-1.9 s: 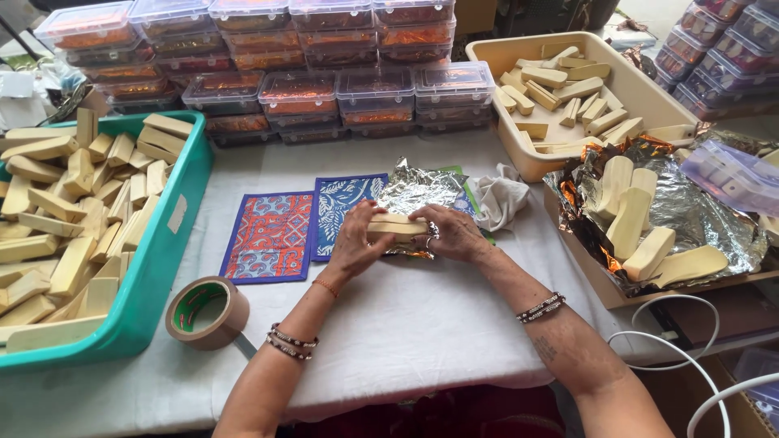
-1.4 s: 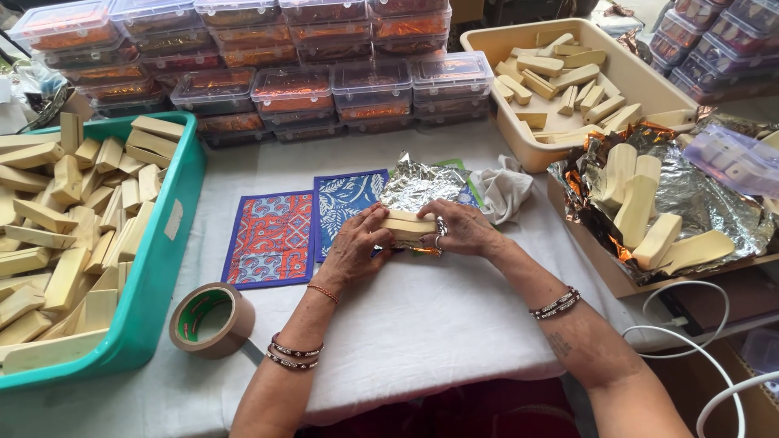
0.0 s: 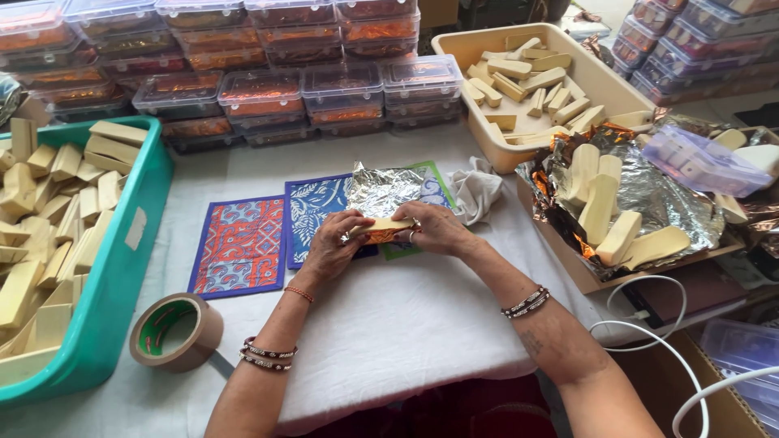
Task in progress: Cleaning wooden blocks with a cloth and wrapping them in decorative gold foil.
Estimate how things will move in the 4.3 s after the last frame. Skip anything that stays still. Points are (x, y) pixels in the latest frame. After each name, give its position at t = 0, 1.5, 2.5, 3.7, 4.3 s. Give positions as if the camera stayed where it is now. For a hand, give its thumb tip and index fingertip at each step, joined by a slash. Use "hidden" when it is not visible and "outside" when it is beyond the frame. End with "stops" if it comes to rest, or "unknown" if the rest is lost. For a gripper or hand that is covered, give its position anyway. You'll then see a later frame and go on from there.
gold foil wrapper: (385, 201) (389, 206) (383, 211) (386, 217) (379, 221)
left hand: (368, 239)/(372, 223) (368, 228)/(374, 218) (365, 216)/(366, 215) (369, 245)/(365, 219) (366, 233)/(362, 220)
right hand: (402, 236)/(397, 219) (406, 209)/(404, 207) (399, 215)/(395, 210) (415, 198)/(416, 196) (397, 225)/(391, 213)

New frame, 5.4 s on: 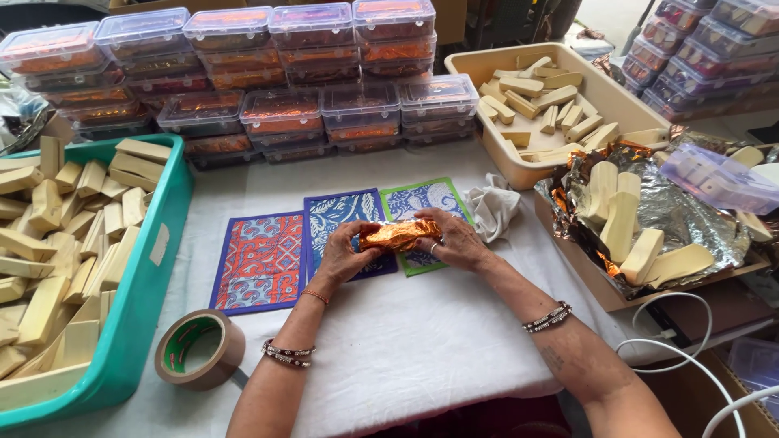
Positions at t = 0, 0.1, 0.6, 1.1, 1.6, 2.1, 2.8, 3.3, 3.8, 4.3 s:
right hand: (419, 240)/(417, 215) (418, 240)/(416, 218) (416, 230)/(415, 225) (424, 223)/(421, 220) (418, 245)/(415, 226) (420, 235)/(421, 232) (417, 245)/(411, 225) (415, 232)/(412, 222) (418, 247)/(407, 227) (417, 245)/(407, 223)

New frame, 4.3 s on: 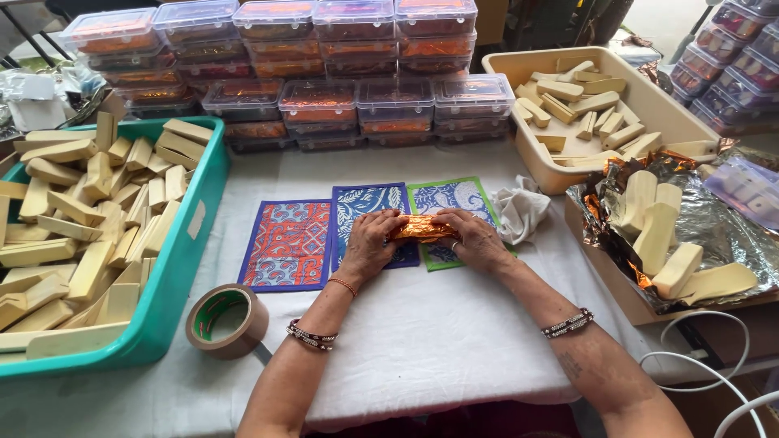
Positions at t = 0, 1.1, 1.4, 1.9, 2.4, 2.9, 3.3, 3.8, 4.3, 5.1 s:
gold foil wrapper: (421, 227) (424, 227) (427, 226) (457, 198) (508, 183) (515, 178) (511, 181) (510, 180) (520, 190) (520, 190)
right hand: (443, 242)/(434, 220) (444, 243)/(434, 221) (444, 243)/(434, 221) (472, 219)/(474, 196) (512, 205)/(526, 185) (512, 201)/(528, 184) (509, 206)/(527, 186) (503, 209)/(524, 188) (493, 201)/(508, 181) (443, 240)/(446, 222)

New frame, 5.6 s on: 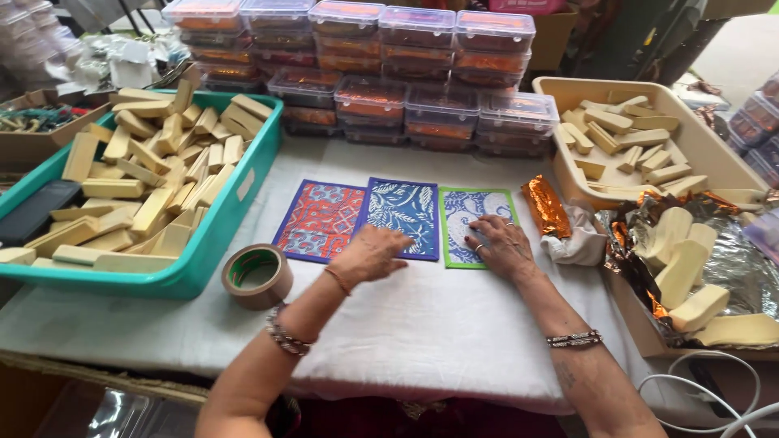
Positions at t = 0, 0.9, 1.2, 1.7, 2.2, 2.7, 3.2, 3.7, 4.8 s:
white cleaning cloth: (577, 240) (577, 240) (577, 240) (577, 240) (577, 240) (577, 240) (577, 240) (577, 240) (478, 205)
pale wooden block: hidden (174, 225) (169, 221) (152, 210) (177, 222) (190, 185) (435, 208) (424, 214) (412, 212)
pale wooden block: hidden hidden hidden hidden hidden (223, 216) (420, 246) (428, 234) (424, 215)
left hand: (407, 261)/(409, 239) (193, 230)/(160, 214) (195, 240)/(160, 206) (165, 217)/(148, 206) (190, 243)/(170, 215) (216, 195)/(196, 190) (436, 221)/(433, 205) (431, 221)/(422, 199) (463, 253)/(463, 212)
right hand: (467, 240)/(472, 226) (469, 242)/(474, 227) (471, 242)/(476, 228) (471, 243)/(476, 228) (472, 243)/(476, 229) (465, 240)/(470, 226) (468, 241)/(472, 226) (533, 236)/(565, 200) (468, 232)/(466, 229)

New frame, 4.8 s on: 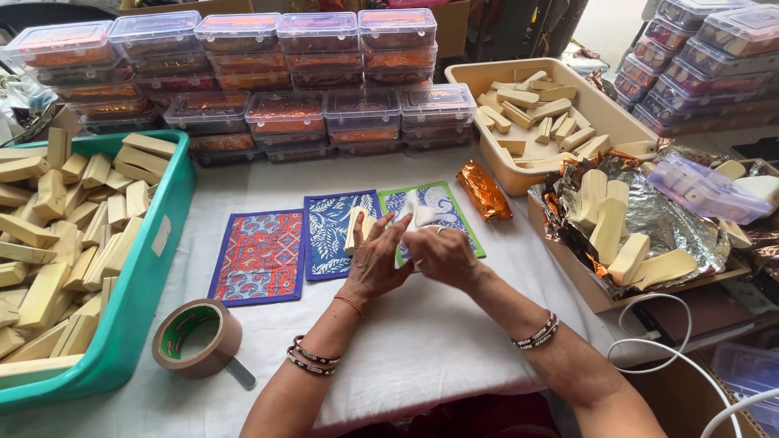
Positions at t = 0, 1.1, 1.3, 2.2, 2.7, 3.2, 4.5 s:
white cleaning cloth: (421, 214) (428, 236) (427, 231) (406, 242) (455, 209) (453, 210) (422, 255)
pale wooden block: (357, 227) (379, 228) (395, 233) (417, 239) (430, 242) (392, 222) hidden
pale wooden block: (369, 227) hidden hidden (378, 248) (379, 233) stops
left hand: (416, 257)/(407, 216) (387, 244)/(371, 215) (396, 246)/(392, 219) (402, 236)/(417, 236) (408, 234)/(425, 233) (377, 223)/(386, 213) (408, 245)/(420, 240)
right hand: (416, 235)/(414, 232) (423, 234)/(431, 210) (417, 243)/(425, 216) (402, 257)/(393, 238) (447, 204)/(444, 205) (447, 203)/(451, 194) (408, 244)/(405, 228)

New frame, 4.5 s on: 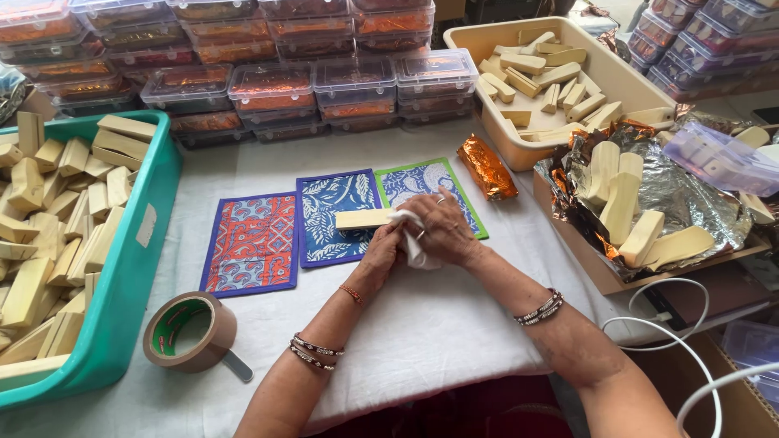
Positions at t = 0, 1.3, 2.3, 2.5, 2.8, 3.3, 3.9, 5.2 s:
white cleaning cloth: (414, 240) (414, 224) (416, 219) (405, 229) (442, 215) (447, 213) (406, 213) (444, 204)
pale wooden block: hidden (390, 215) (409, 224) (413, 225) (419, 228) stops
pale wooden block: (364, 219) (364, 219) (364, 219) (364, 219) (364, 219) (377, 212) (398, 233) (405, 226)
left hand: (403, 226)/(415, 221) (397, 218)/(390, 203) (414, 241)/(409, 226) (407, 246)/(404, 234) (411, 236)/(403, 223) (377, 222)/(368, 198) (414, 239)/(387, 191) (410, 229)/(404, 215)
right hand: (401, 227)/(398, 210) (400, 230)/(401, 208) (407, 220)/(414, 196) (401, 235)/(393, 212) (429, 208)/(437, 200) (442, 192)/(453, 190) (407, 219)/(409, 207) (439, 188)/(443, 190)

